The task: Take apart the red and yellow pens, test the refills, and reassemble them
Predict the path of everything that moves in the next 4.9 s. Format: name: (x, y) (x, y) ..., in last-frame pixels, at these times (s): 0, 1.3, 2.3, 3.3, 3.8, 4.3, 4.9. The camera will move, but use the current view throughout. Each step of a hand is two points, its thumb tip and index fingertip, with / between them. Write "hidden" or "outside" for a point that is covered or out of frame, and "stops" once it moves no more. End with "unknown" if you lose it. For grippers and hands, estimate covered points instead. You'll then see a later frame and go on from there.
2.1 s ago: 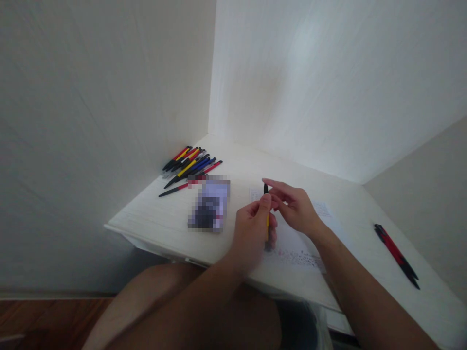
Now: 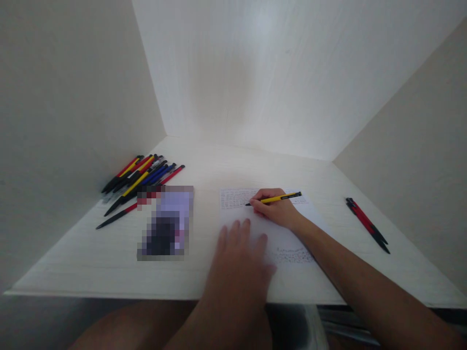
yellow pen with black grip: (274, 199) (284, 240) (266, 196) (271, 198) stops
left hand: (272, 263)/(266, 239) (252, 255)/(239, 224) (251, 258)/(239, 226) (252, 255)/(239, 227) stops
right hand: (251, 202)/(253, 208) (256, 247)/(258, 254) (245, 199)/(247, 204) (245, 200)/(249, 207) stops

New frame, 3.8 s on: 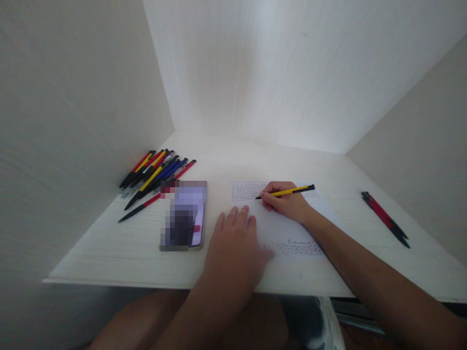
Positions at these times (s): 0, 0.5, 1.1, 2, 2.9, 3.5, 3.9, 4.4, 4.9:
yellow pen with black grip: (285, 193) (284, 192) (285, 193) (286, 192) (287, 191) (293, 183) stops
left hand: (268, 248)/(254, 219) (268, 247)/(253, 219) (268, 247)/(253, 219) (266, 249)/(253, 218) (267, 248)/(253, 219) (270, 250)/(256, 223) (158, 215)/(167, 204) (165, 233)/(179, 215) (165, 232)/(177, 211)
right hand: (261, 195)/(264, 201) (261, 194)/(263, 201) (262, 195)/(264, 201) (263, 195)/(264, 202) (263, 194)/(265, 200) (270, 185)/(272, 189) (272, 182)/(272, 185) (272, 184)/(272, 185) (273, 177)/(271, 182)

